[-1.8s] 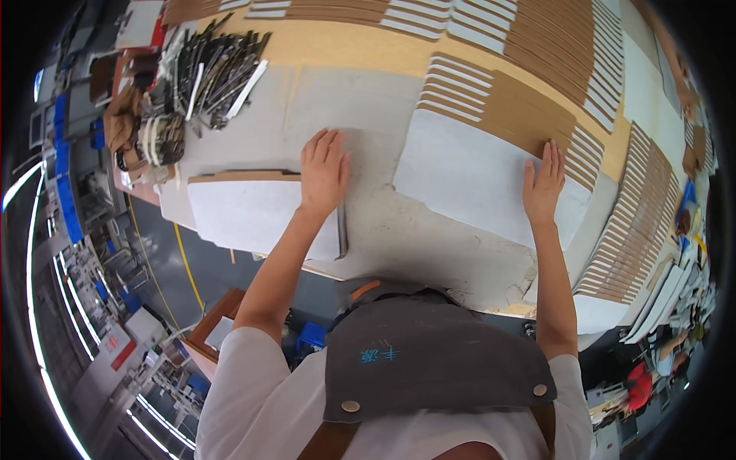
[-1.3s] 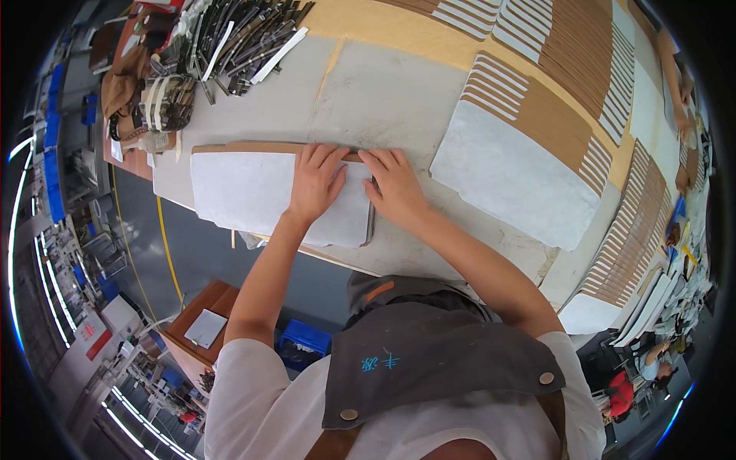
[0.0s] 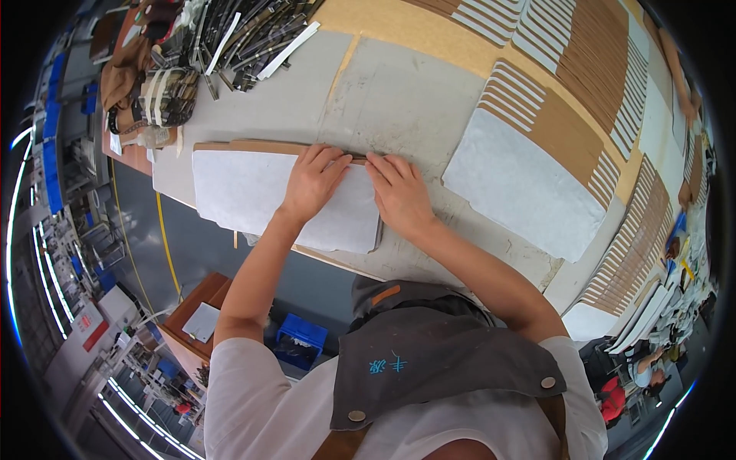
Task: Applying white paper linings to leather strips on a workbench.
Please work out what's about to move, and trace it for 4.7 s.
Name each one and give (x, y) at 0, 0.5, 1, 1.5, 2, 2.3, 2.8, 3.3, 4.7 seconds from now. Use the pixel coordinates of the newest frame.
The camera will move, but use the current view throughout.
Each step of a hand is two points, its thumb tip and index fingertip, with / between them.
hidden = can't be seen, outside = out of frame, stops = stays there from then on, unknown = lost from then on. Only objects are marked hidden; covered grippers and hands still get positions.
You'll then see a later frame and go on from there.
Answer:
white-lined brown leather panels: (276, 195) (275, 200) (373, 201) (527, 210) (526, 202) (528, 202) (524, 200) (529, 201) (524, 191)
white-lined brown leather panels: hidden hidden hidden (283, 183) (283, 183) (283, 183) (283, 183) (283, 183) (279, 200)
left hand: (342, 169)/(348, 158) (332, 184)/(336, 170) (271, 173)/(267, 160) (471, 142)/(466, 129) (464, 135)/(453, 121) (461, 130)/(446, 120) (447, 128)/(430, 133) (444, 126)/(426, 132) (350, 173)/(353, 164)
right hand: (380, 188)/(372, 164) (366, 187)/(362, 173) (480, 197)/(481, 195) (588, 223)/(585, 220) (582, 216)/(578, 219) (583, 219)/(581, 226) (583, 223)/(581, 229) (580, 223)/(579, 227) (368, 183)/(369, 171)

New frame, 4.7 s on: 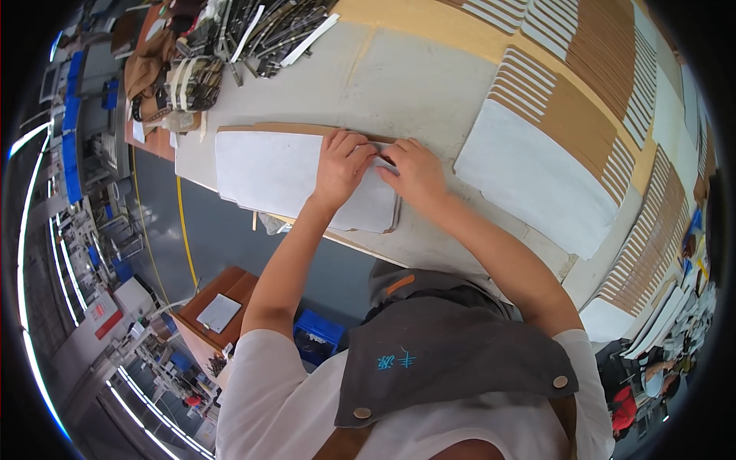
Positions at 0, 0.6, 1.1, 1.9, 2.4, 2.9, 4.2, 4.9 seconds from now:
white-lined brown leather panels: (299, 178) (323, 183) (321, 178) (314, 204) (325, 188) (324, 189) (328, 185) (541, 205)
left hand: (369, 156)/(372, 146) (340, 146)/(343, 135) (334, 150)/(339, 142) (228, 179)/(226, 174) (250, 155)/(246, 151) (246, 155)/(240, 155) (232, 161)/(233, 165) (467, 136)/(460, 139)
right hand: (386, 165)/(387, 153) (423, 156)/(426, 152) (409, 166)/(397, 140) (403, 176)/(407, 178) (411, 162)/(420, 161) (415, 162)/(428, 164) (417, 181)/(431, 192) (595, 227)/(590, 226)

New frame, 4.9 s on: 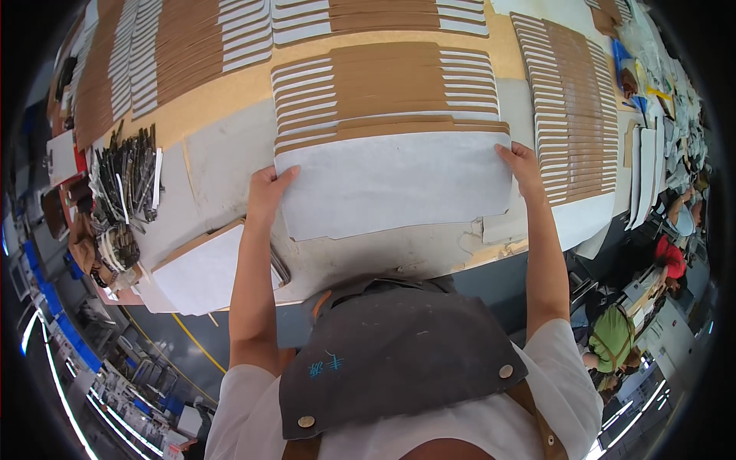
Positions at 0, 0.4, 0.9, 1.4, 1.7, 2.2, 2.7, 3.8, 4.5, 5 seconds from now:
left hand: (297, 169)/(298, 173) (296, 170)/(296, 174) (297, 172)/(294, 179) (292, 169)/(291, 171) (293, 170)/(291, 172) (301, 153)/(287, 139) (306, 156)/(300, 147) (291, 164)/(283, 181) (287, 163)/(278, 182) (288, 167)/(275, 176)
right hand: (494, 146)/(491, 147) (490, 144)/(489, 147) (491, 145)/(494, 153) (488, 146)/(494, 154) (487, 144)/(493, 152) (489, 139)/(498, 124) (474, 140)/(463, 118) (491, 141)/(490, 140) (488, 138)/(492, 144) (490, 135)/(496, 137)

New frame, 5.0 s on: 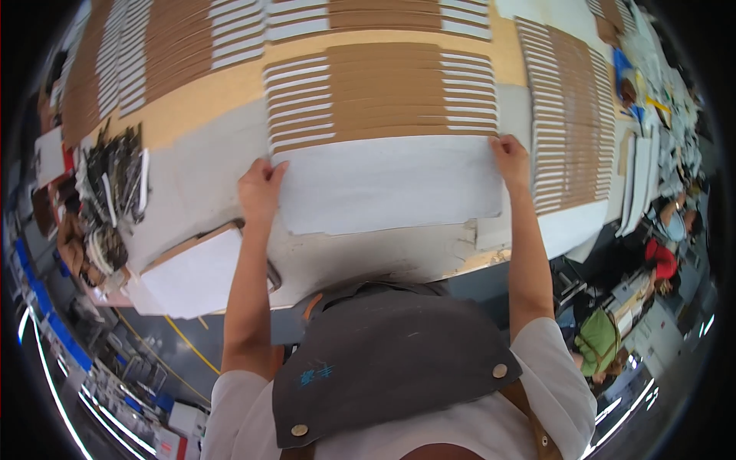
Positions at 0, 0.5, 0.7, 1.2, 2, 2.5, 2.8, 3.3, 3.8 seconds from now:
white-lined brown leather panels: (389, 182) (375, 174) stops
white-lined brown leather panels: (199, 273) (199, 273) (199, 273) (203, 273) (201, 274) (199, 276) (211, 269) (219, 274) (219, 270)
left hand: (284, 164)/(270, 173) (218, 244)/(208, 225) (216, 236)/(209, 218) (215, 234)/(209, 226) (202, 235)/(202, 231) (197, 244)/(194, 241) (167, 262)/(161, 260) (164, 273)/(168, 278) (165, 270)/(165, 271)
right hand: (491, 140)/(497, 143) (445, 145)/(442, 122) (321, 196)/(306, 177) (242, 228)/(243, 222) (247, 222)/(231, 213) (236, 233)/(231, 230) (256, 218)/(262, 212) (271, 216)/(280, 216) (273, 216)/(285, 211)

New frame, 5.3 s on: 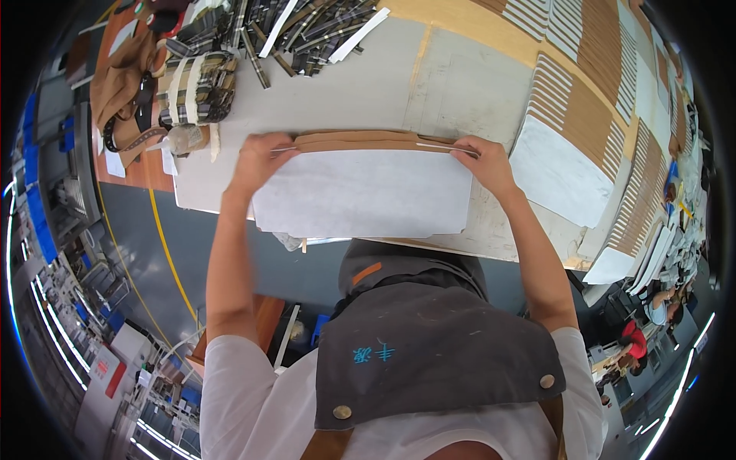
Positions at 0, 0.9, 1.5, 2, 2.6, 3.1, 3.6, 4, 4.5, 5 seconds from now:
white-lined brown leather panels: (363, 189) (527, 202) (548, 188) (546, 188) (545, 187) (544, 189) (556, 187) stops
left hand: (296, 152)/(290, 144) (444, 142)/(428, 155) (492, 134)/(483, 142) (485, 133)/(475, 141) (484, 132)/(473, 140) (488, 137)/(477, 144) (513, 133)/(514, 120) (507, 136)/(507, 130) (520, 131)/(520, 122) (513, 126)/(511, 124)
right hand: (455, 150)/(460, 149) (580, 204)/(579, 214) (591, 197)/(589, 202) (590, 195)/(589, 202) (591, 191)/(588, 195) (594, 192)/(591, 198) (592, 188)/(599, 178) (587, 187)/(590, 176) (585, 184)/(588, 178) (583, 182)/(587, 175)

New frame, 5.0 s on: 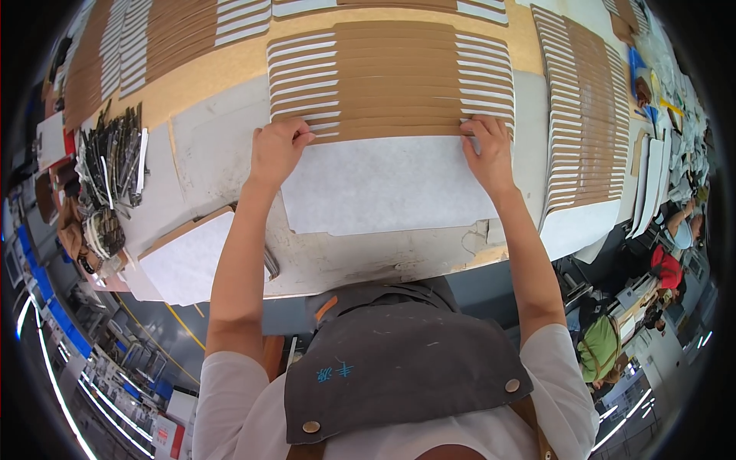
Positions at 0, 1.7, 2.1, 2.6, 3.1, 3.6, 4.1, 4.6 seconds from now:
left hand: (308, 137)/(301, 137) (290, 156)/(276, 171) (289, 158)/(278, 172) (287, 155)/(273, 164) (232, 228)/(216, 212) (221, 222)/(217, 212) (222, 223)/(217, 222) (222, 228)/(215, 226)
right hand: (467, 140)/(466, 128) (504, 152)/(512, 165) (505, 149)/(507, 157) (508, 148)/(517, 132) (378, 182)/(366, 160) (247, 223)/(232, 205) (238, 223)/(236, 218) (237, 231)/(228, 225)

